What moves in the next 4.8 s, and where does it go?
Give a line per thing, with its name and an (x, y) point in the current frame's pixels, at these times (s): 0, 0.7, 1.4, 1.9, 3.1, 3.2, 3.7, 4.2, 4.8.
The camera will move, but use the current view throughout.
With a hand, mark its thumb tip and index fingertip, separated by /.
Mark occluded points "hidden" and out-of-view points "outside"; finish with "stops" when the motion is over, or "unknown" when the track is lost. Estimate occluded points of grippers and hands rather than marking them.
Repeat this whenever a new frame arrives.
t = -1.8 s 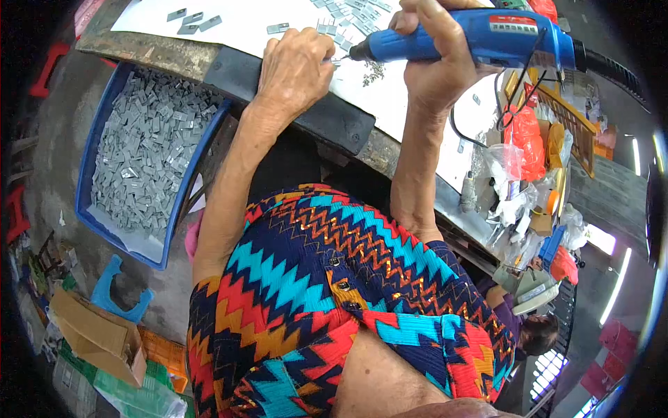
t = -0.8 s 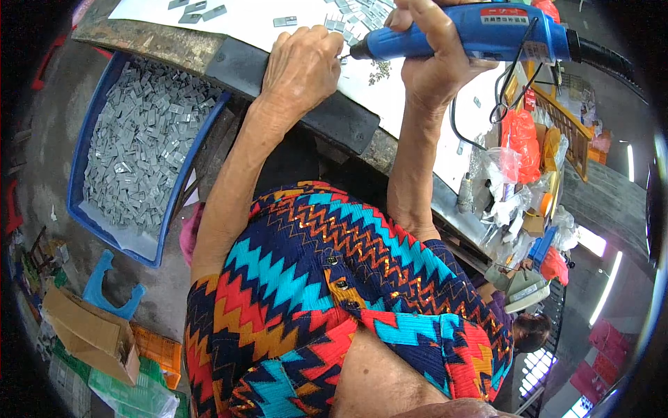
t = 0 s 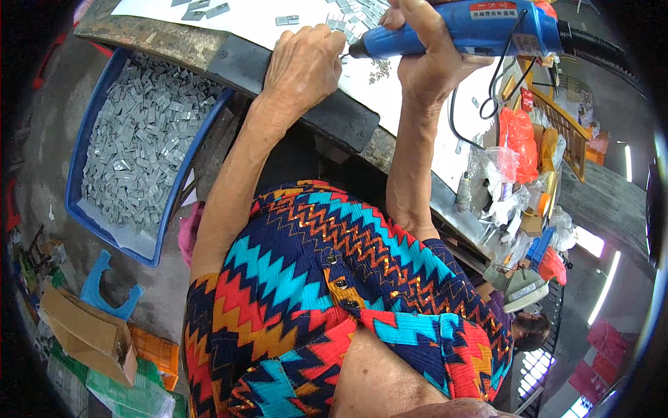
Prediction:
blue electric screwdriver: (461, 30) (456, 27) (457, 30) (462, 36) (467, 89) (469, 90) (469, 53) (512, 86) (491, 113)
small gray rectangular plate: (343, 59) (342, 59) (342, 60) (345, 62) (333, 60) (330, 61) (327, 63) (331, 48) (330, 33)
left hand: (331, 59)/(333, 50) (329, 56)/(329, 50) (331, 58)/(328, 52) (333, 59)/(333, 55) (332, 61)/(326, 52) (328, 62)/(325, 52) (327, 65)/(330, 53) (331, 55)/(325, 45) (330, 39)/(325, 29)
right hand: outside outside (394, 0)/outside (399, 2)/(406, 6) (418, 62)/(452, 45) (427, 66)/(449, 42) (420, 24)/(448, 15) (500, 67)/(509, 45) (518, 120)/(523, 96)

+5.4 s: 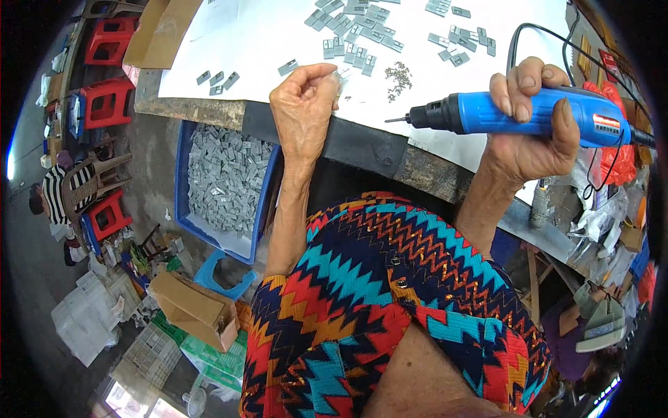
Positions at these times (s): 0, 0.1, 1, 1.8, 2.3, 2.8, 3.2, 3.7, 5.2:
blue electric screwdriver: (524, 114) (525, 112) (518, 109) (516, 108) (515, 103) (521, 105) (528, 109) (526, 107) (522, 116)
left hand: (334, 77)/(335, 69) (336, 78)/(337, 70) (335, 82)/(340, 73) (308, 64)/(302, 53) (228, 69)/(226, 66) (205, 116)/(203, 110) (365, 85)/(366, 76) (368, 88)/(372, 78) (394, 102)/(389, 93)
right hand: (565, 123)/(552, 74) (567, 123)/(552, 72) (558, 119)/(541, 69) (546, 110)/(538, 70) (539, 102)/(531, 67) (538, 101)/(536, 71) (542, 98)/(545, 72) (501, 84)/(497, 53) (532, 98)/(530, 70)

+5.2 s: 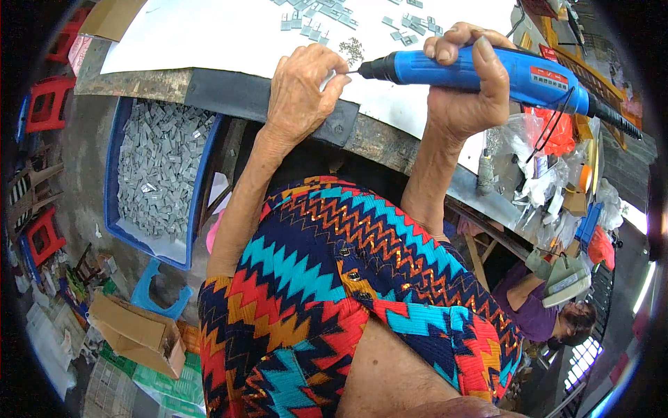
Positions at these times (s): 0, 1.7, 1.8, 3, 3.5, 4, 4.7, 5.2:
blue electric screwdriver: (478, 72) (498, 89) (498, 89) (432, 10) outside stops
left hand: (344, 79)/(339, 71) (328, 45)/(330, 26) (328, 46)/(330, 28) (312, 59)/(308, 52) stops
right hand: (486, 57)/(485, 35) (502, 75)/(502, 50) (501, 75)/(502, 50) outside outside outside outside outside

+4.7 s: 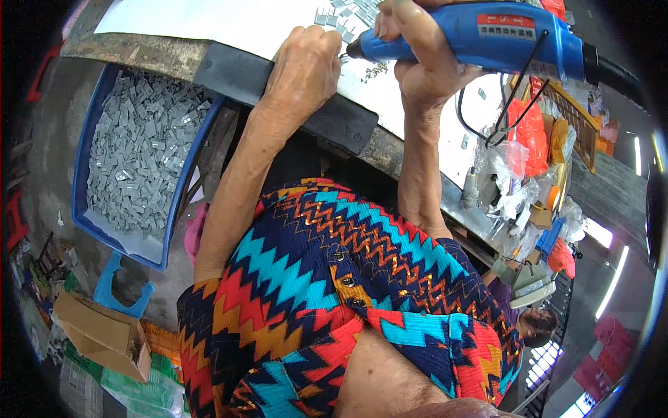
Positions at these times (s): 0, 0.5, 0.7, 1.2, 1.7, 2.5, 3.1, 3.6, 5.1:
blue electric screwdriver: (467, 38) (452, 28) (460, 31) (485, 77) (497, 98) (499, 103) (497, 102) (498, 105) (505, 96)
small gray rectangular plate: (343, 60) (339, 61) (343, 60) (342, 58) (341, 57) (292, 34) stops
left hand: (330, 58)/(332, 51) (329, 57)/(327, 52) (334, 58)/(333, 51) (335, 58)/(329, 52) (333, 57)/(329, 48) (346, 74)/(355, 60) (351, 79)/(350, 68) (350, 80)/(350, 69) (331, 55)/(333, 46)
right hand: (403, 4)/outside (372, 5)/(384, 4) (406, 5)/outside (398, 43)/(442, 22) (469, 71)/(471, 53) (504, 89)/(510, 70) (504, 90)/(511, 71) (499, 94)/(506, 71) (496, 75)/(504, 55)

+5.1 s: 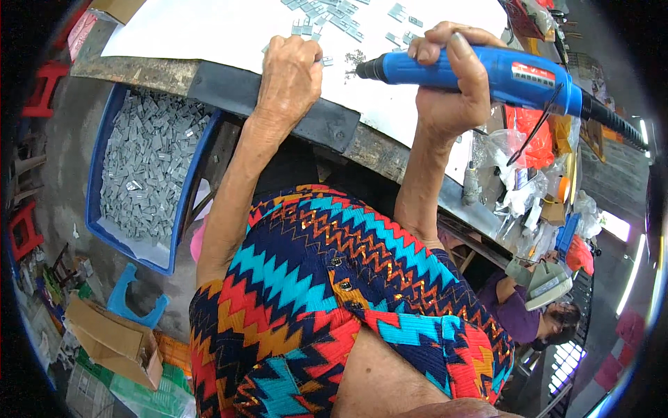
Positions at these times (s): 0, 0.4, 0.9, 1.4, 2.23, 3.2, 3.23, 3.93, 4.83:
blue electric screwdriver: (475, 71) (445, 26) (432, 19) (430, 20) (430, 24) (419, 21) (420, 22) (483, 91) (483, 105)
small gray rectangular plate: (326, 62) (327, 62) (328, 63) (328, 62) (330, 64) hidden hidden hidden (245, 33)
left hand: (315, 63)/(315, 54) (318, 65)/(320, 58) (319, 63)/(322, 57) (321, 64)/(324, 56) (321, 65)/(325, 56) (325, 64)/(326, 56) (324, 64)/(326, 56) (310, 66)/(310, 58) (313, 39)/(321, 23)
right hand: (461, 52)/(465, 29) outside outside outside (375, 4)/outside (360, 12)/outside (359, 13)/outside (476, 79)/(481, 51) (472, 89)/(480, 71)

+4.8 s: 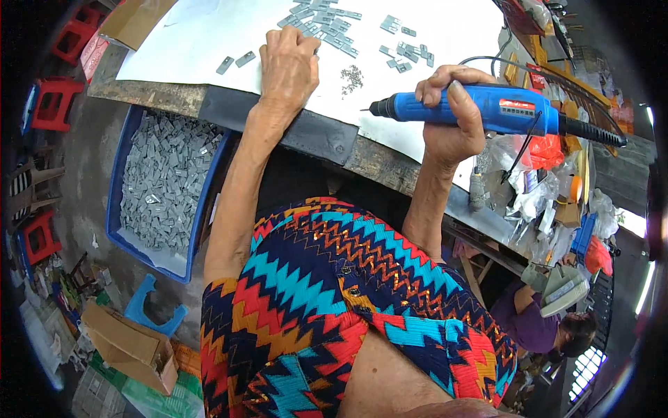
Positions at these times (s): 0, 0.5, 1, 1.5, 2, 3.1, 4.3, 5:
blue electric screwdriver: (470, 108) (475, 111) (461, 87) (446, 79) (455, 85) (456, 86) (452, 87) (457, 88)
small gray rectangular plate: hidden (319, 59) (323, 70) hidden hidden hidden hidden (317, 74)
left hand: (311, 58)/(317, 42) (315, 64)/(316, 50) (314, 71)/(313, 63) (321, 83)/(328, 71) (340, 102)/(344, 91) (342, 103)/(338, 94) (343, 104)/(340, 97) (317, 86)/(322, 68)
right hand: (456, 92)/(463, 73) (463, 95)/(469, 77) (429, 66)/(426, 51) (415, 63)/(413, 45) (449, 71)/(445, 43) (451, 73)/(448, 46) (443, 74)/(441, 49) (447, 70)/(449, 44)

